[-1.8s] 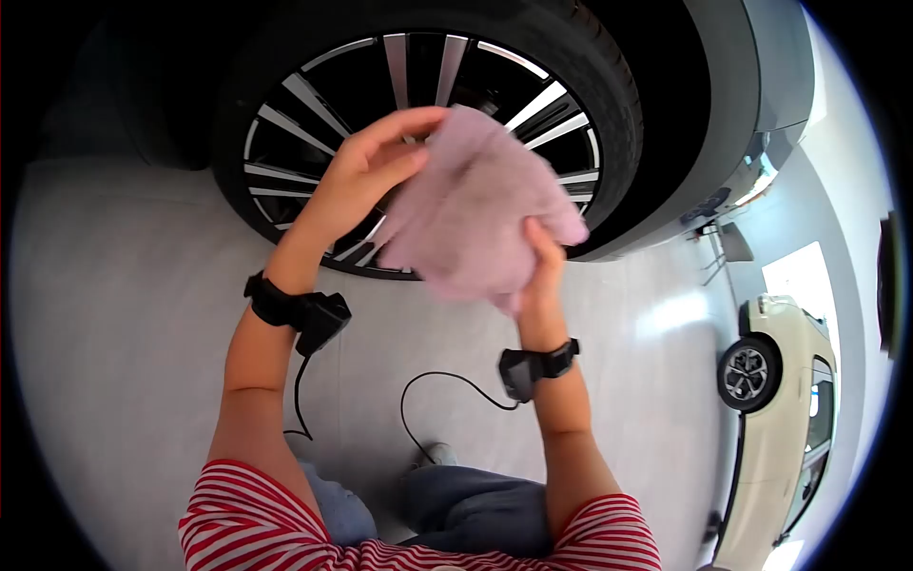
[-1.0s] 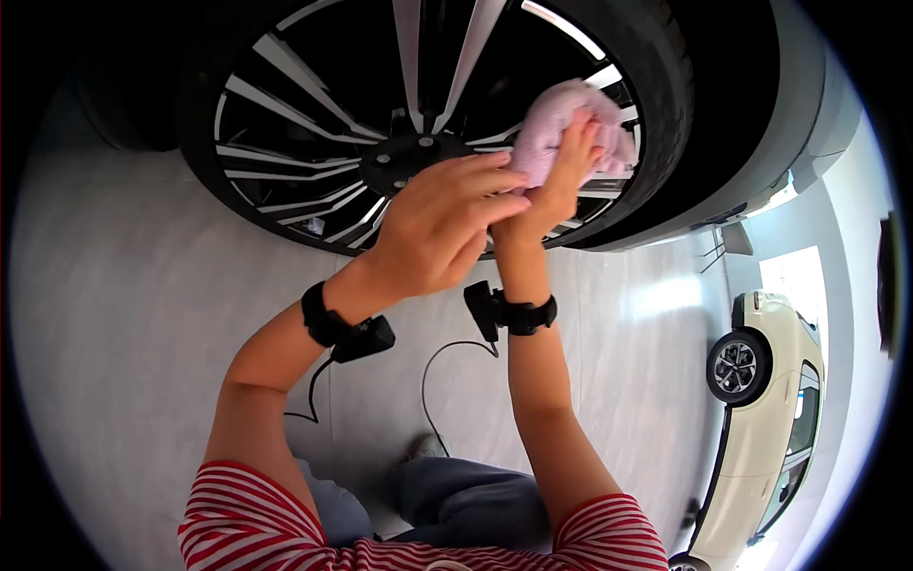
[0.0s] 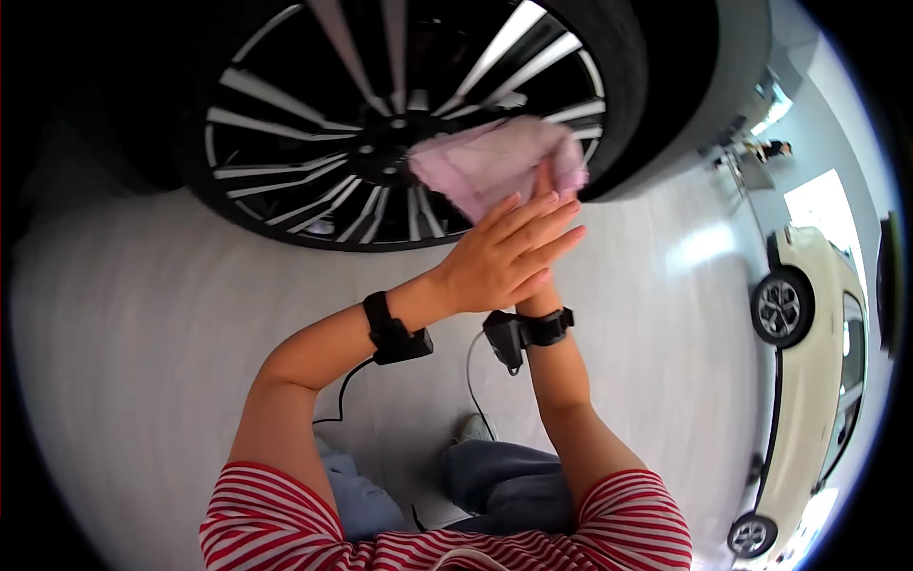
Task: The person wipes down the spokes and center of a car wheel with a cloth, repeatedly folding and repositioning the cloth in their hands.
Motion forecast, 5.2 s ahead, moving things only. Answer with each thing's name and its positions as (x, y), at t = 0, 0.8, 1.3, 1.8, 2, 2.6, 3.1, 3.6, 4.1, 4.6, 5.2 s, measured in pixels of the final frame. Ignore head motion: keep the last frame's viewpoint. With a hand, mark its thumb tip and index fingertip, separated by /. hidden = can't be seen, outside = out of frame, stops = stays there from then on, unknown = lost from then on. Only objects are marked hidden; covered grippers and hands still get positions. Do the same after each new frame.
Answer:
pink cleaning cloth: (496, 164) (546, 143) (473, 170) (585, 185) (576, 191) (505, 191) (459, 188) (483, 201) (511, 233) (451, 225) (417, 218)
left hand: (545, 268)/(577, 228) (504, 236)/(536, 206) (453, 241)/(474, 208) (566, 263)/(595, 240) (568, 263)/(589, 239) (476, 266)/(506, 244) (453, 269)/(473, 243) (478, 278)/(507, 250) (484, 277)/(502, 252) (402, 272)/(416, 246) (402, 204)/(415, 211)
right hand: (492, 189)/(476, 162) (519, 152)/(540, 127) (445, 175)/(450, 148) (563, 199)/(578, 179) (559, 214)/(573, 199) (477, 199)/(502, 182) (437, 209)/(435, 180) (470, 222)/(463, 200) (489, 247)/(492, 228) (446, 235)/(449, 212) (401, 231)/(406, 194)

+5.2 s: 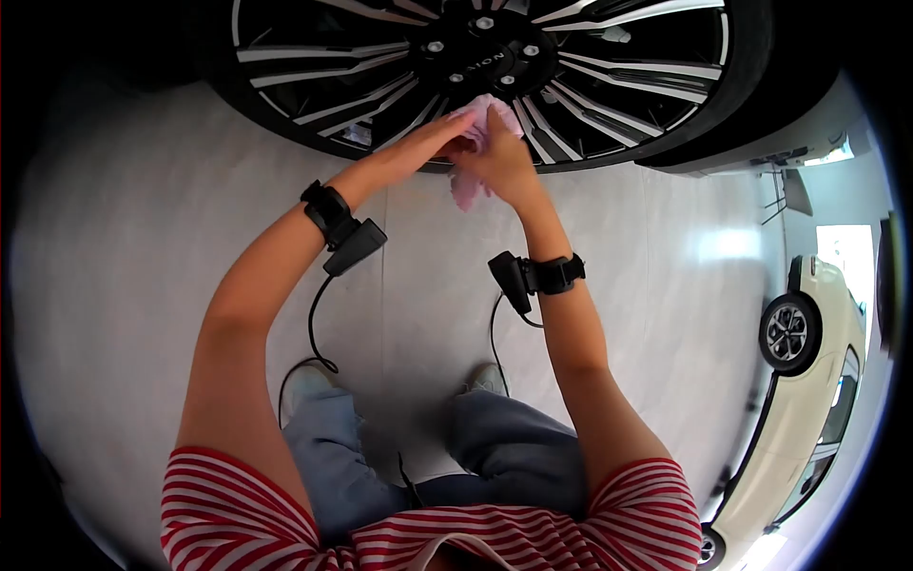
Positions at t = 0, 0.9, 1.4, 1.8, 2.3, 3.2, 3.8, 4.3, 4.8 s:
pink cleaning cloth: (482, 137) (485, 109) (525, 112) (530, 108) (567, 80) (652, 100) (694, 108) (570, 90) (762, 14)
left hand: (471, 116)/(480, 129) (447, 92)/(456, 48) (459, 68)/(446, 46) (483, 84)/(463, 39) (530, 52)/(541, 42) (627, 98)/(641, 59) (680, 96)/(692, 70) (557, 75)/(579, 53) unknown
right hand: (459, 149)/(471, 109) (538, 114)/(532, 100) (597, 82)/(589, 66) (582, 88)/(574, 72) (626, 122)/(619, 82) (661, 120)/(681, 112) (700, 120)/(711, 110) (587, 104)/(587, 89) unknown

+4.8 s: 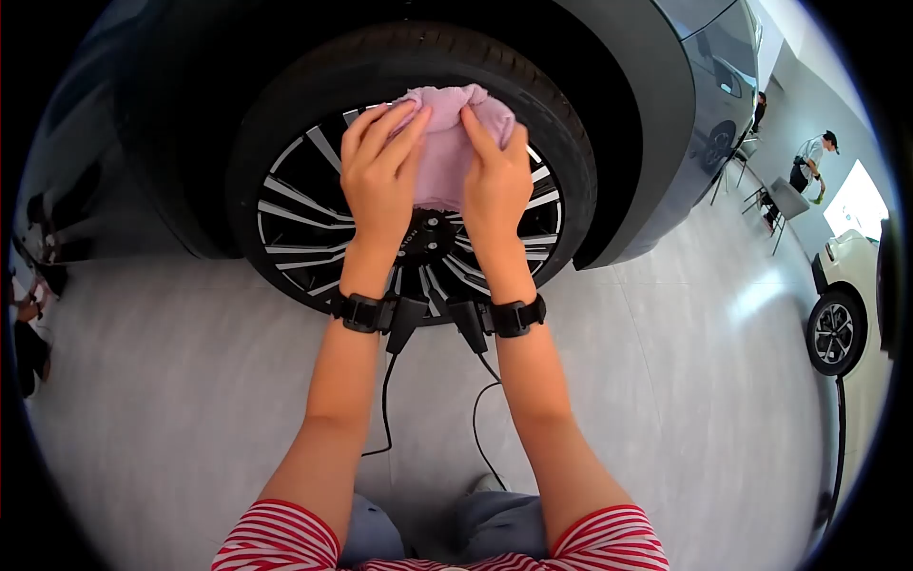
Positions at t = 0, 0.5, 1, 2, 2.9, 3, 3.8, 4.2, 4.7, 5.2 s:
pink cleaning cloth: (448, 140) (404, 209) (398, 197) (389, 225) (315, 229) (332, 233) (292, 261) (330, 257) (363, 250) (369, 257)
left hand: (417, 137)/(426, 109) (409, 216)/(412, 196) (380, 238)/(367, 203) (396, 262)/(389, 231) (344, 261)/(332, 232) (359, 265)/(354, 236) (330, 280)/(310, 259) (375, 285)/(346, 254) (392, 295)/(374, 254) (410, 302)/(386, 255)
right hand: (478, 145)/(466, 111) (430, 245)/(423, 210) (433, 221)/(414, 192) (395, 256)/(394, 230) (345, 259)/(336, 239) (359, 262)/(353, 242) (302, 283)/(302, 275) (350, 269)/(347, 261) (379, 265)/(375, 254) (389, 265)/(390, 263)

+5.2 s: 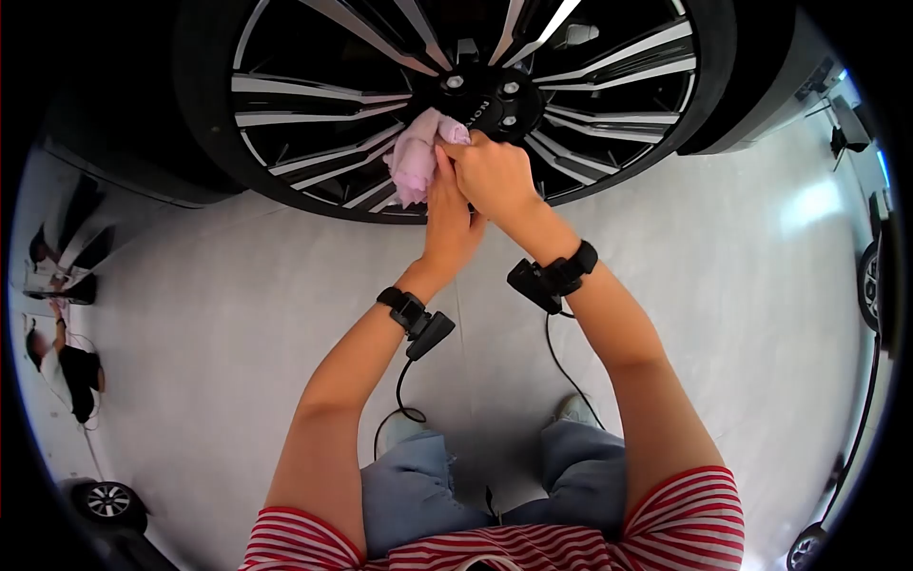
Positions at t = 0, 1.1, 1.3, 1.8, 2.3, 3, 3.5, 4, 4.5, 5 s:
pink cleaning cloth: (419, 150) (510, 206) (506, 206) (475, 187) (513, 165) (604, 114) (627, 90) (519, 101) (448, 159) (466, 251)
left hand: (487, 205)/(446, 144) (467, 179)/(468, 159) (466, 176)/(471, 163) (451, 162)/(454, 138) (474, 201)/(468, 166) (569, 108)/(564, 67) (586, 101)/(600, 89) (470, 136)/(478, 126) (423, 209)/(423, 198) (463, 277)/(465, 271)
right hand: (452, 158)/(453, 155) (527, 195)/(491, 186) (511, 196)/(485, 182) (511, 152)/(502, 113) (531, 131)/(524, 123) (646, 105)/(662, 91) (664, 64)/(677, 63) (510, 84)/(516, 72) (430, 160)/(433, 145) (452, 233)/(445, 220)

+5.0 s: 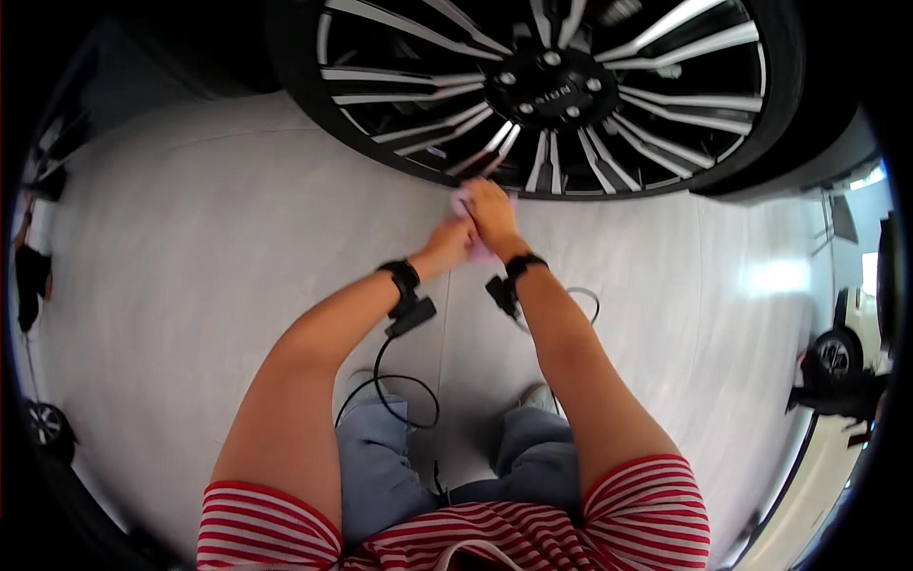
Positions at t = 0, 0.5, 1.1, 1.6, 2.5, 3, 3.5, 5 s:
pink cleaning cloth: (476, 221) (569, 156) (548, 199) (583, 148) (679, 184) (627, 167) (555, 106) (405, 89)
left hand: (465, 246)/(470, 240) (548, 166)/(557, 152) (531, 208)/(537, 195) (565, 169)/(559, 152) (649, 205)/(664, 188) (592, 168)/(607, 156) (522, 123)/(527, 101) (338, 68)/(383, 46)
right hand: (467, 199)/(465, 184) (587, 140)/(599, 126) (553, 189)/(564, 183) (581, 140)/(585, 137) (701, 171)/(715, 171) (660, 157)/(667, 161) (590, 101)/(593, 99) (478, 71)/(486, 74)

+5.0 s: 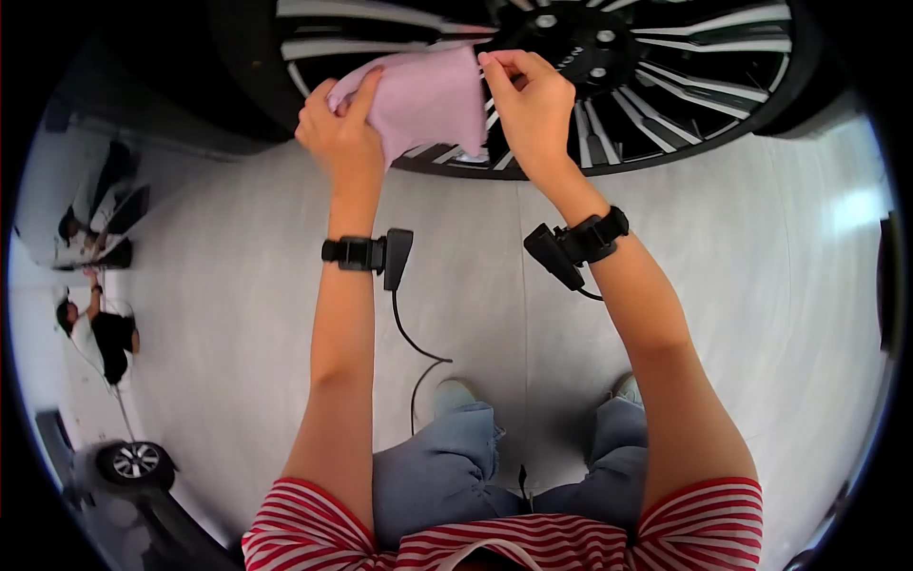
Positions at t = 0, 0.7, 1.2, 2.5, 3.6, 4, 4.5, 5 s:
pink cleaning cloth: (418, 103) (407, 104) (398, 111) (438, 160) (498, 153) (566, 111) outside outside
left hand: (349, 101)/(381, 69) (355, 101)/(387, 66) (362, 156)/(358, 116) (423, 204)/(425, 179) (505, 200)/(502, 183) (562, 159)/(559, 125) (467, 2)/outside (485, 10)/outside
right hand: (482, 63)/(492, 64) (461, 99)/(439, 56) (388, 127)/(370, 92) (437, 184)/(424, 168) (488, 170)/(487, 162) (560, 116)/(566, 117) outside (652, 26)/outside

